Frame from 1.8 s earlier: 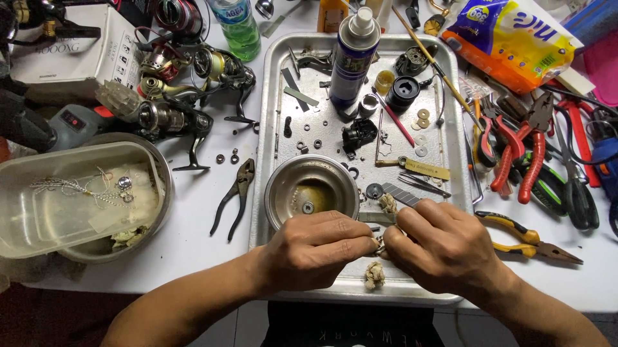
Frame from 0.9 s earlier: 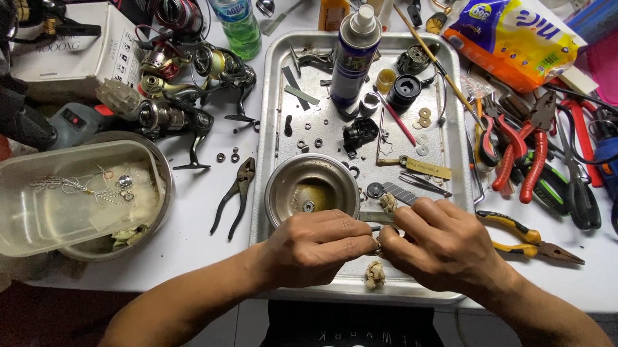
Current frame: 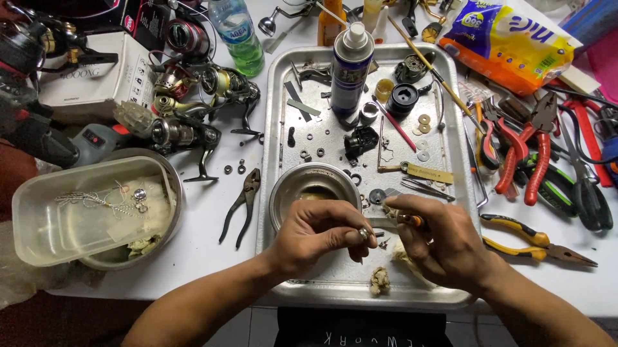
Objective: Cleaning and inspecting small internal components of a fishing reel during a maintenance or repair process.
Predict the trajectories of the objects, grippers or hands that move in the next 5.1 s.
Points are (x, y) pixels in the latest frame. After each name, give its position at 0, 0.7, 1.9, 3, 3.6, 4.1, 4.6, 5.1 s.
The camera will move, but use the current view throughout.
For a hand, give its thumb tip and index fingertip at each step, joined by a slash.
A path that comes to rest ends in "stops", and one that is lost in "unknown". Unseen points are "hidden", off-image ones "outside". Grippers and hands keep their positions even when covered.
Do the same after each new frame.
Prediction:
small metal reel pinion gear: (364, 233) (362, 226) (382, 250) (379, 254) stops
small brass-colored scraping tool: (408, 219) (396, 239) (389, 250) (387, 256) stops
left hand: (359, 237)/(368, 231) (356, 228)/(368, 224) (375, 256)/(378, 244) (376, 259)/(379, 246) (377, 257)/(381, 250) (377, 253)/(384, 248) stops
right hand: (403, 228)/(394, 202) (403, 248)/(389, 231) (387, 256)/(390, 243) (388, 262)/(382, 255) (388, 264)/(394, 266) (388, 263)/(402, 269) (389, 262)/(400, 267) (392, 263)/(408, 268)

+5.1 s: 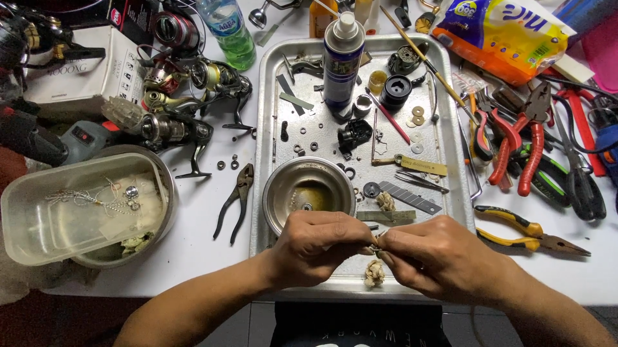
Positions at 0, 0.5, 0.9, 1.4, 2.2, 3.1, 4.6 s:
small brass-colored scraping tool: (381, 250) (382, 248) hidden hidden hidden hidden (399, 234)
left hand: (367, 246)/(373, 240) (366, 243)/(374, 241) (373, 249)/(375, 241) (371, 248)/(374, 240) (371, 246)/(375, 241) (374, 253)/(377, 242) (374, 256)/(373, 241)
right hand: (385, 256)/(401, 261) (382, 254)/(395, 262) (383, 256)/(390, 264) (384, 255)/(393, 260) (386, 253)/(398, 262) (388, 258)/(403, 264) (393, 252)/(388, 244)

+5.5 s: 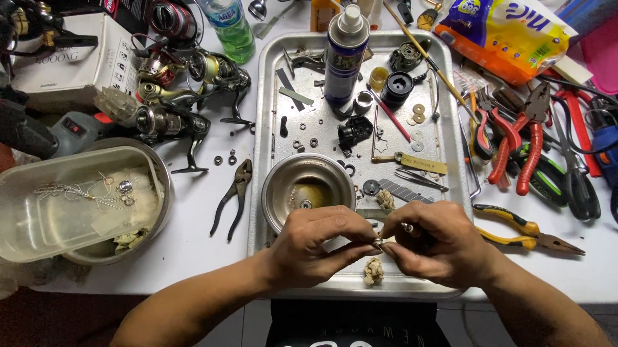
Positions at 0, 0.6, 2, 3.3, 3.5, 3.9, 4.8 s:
small metal reel pinion gear: (379, 243) (375, 241) (380, 257) stops
small brass-colored scraping tool: (408, 228) (394, 238) hidden hidden hidden hidden hidden
right hand: (387, 247)/(385, 232) (393, 245)/(380, 236) (397, 261)/(410, 268) (394, 262)/(401, 267) (389, 262)/(403, 265) (392, 263)/(407, 264) (389, 263)/(401, 267)

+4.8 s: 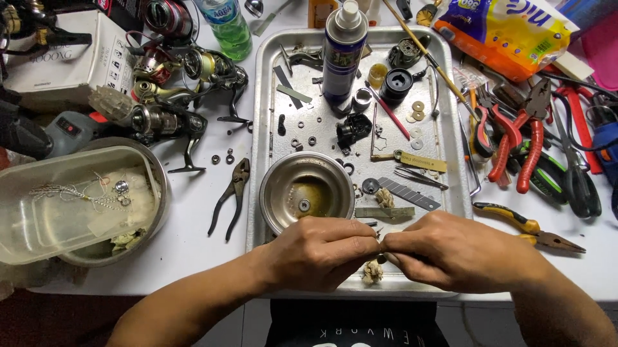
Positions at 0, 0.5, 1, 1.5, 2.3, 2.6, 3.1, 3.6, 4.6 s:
small metal reel pinion gear: (380, 255) (381, 259) (371, 239) stops
small brass-colored scraping tool: hidden hidden (397, 231) (379, 239) (374, 235) (374, 237) stops
left hand: (372, 254)/(381, 245) (375, 257)/(382, 252) (369, 248)/(369, 236) (368, 244)/(367, 230) (367, 233)/(367, 224) (368, 237)/(368, 224) stops
right hand: (387, 263)/(401, 267) (391, 267)/(388, 273) (399, 242)/(385, 238) (391, 241)/(374, 242) (387, 239)/(369, 232) (383, 239)/(376, 240) (382, 238)/(382, 246) (382, 239)/(377, 241) (380, 239)/(388, 247)

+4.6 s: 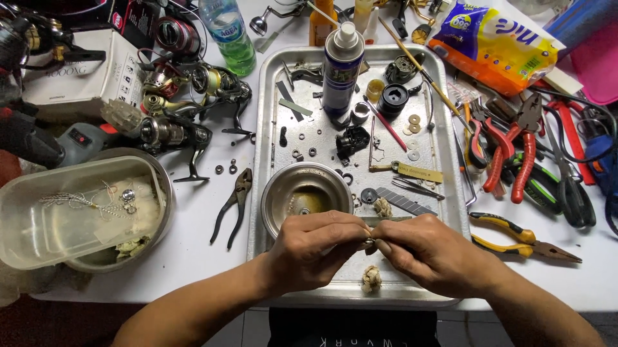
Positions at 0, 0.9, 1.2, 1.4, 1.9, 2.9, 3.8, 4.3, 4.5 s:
small brass-colored scraping tool: (373, 248) (372, 250) (372, 248) (371, 247) (374, 252) (394, 231) (397, 234) (390, 229) (377, 239)
right hand: (379, 246)/(386, 254) (385, 250)/(392, 258) (379, 247)/(387, 255) (379, 244)/(387, 254) (384, 251)/(371, 254) (383, 245)/(384, 241) (382, 244)/(379, 234) (392, 240)/(379, 229) (386, 242)/(375, 241)

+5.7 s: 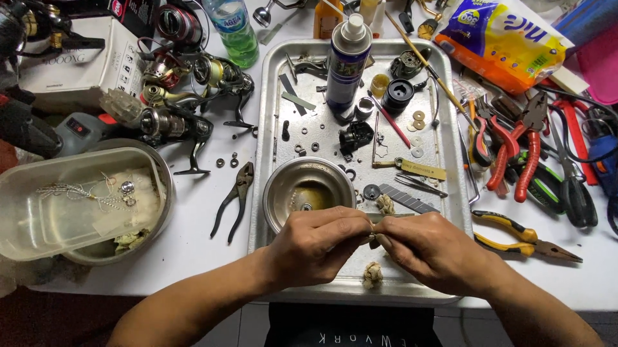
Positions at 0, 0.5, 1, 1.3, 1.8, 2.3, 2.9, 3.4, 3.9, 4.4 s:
right hand: (380, 242)/(384, 247) (380, 244)/(390, 251) (386, 248)/(395, 253) (384, 248)/(391, 253) (386, 247)/(395, 254) (393, 241)/(383, 243) (381, 244)/(396, 252) (381, 244)/(395, 252) (384, 247)/(394, 255) (381, 249)/(394, 254)

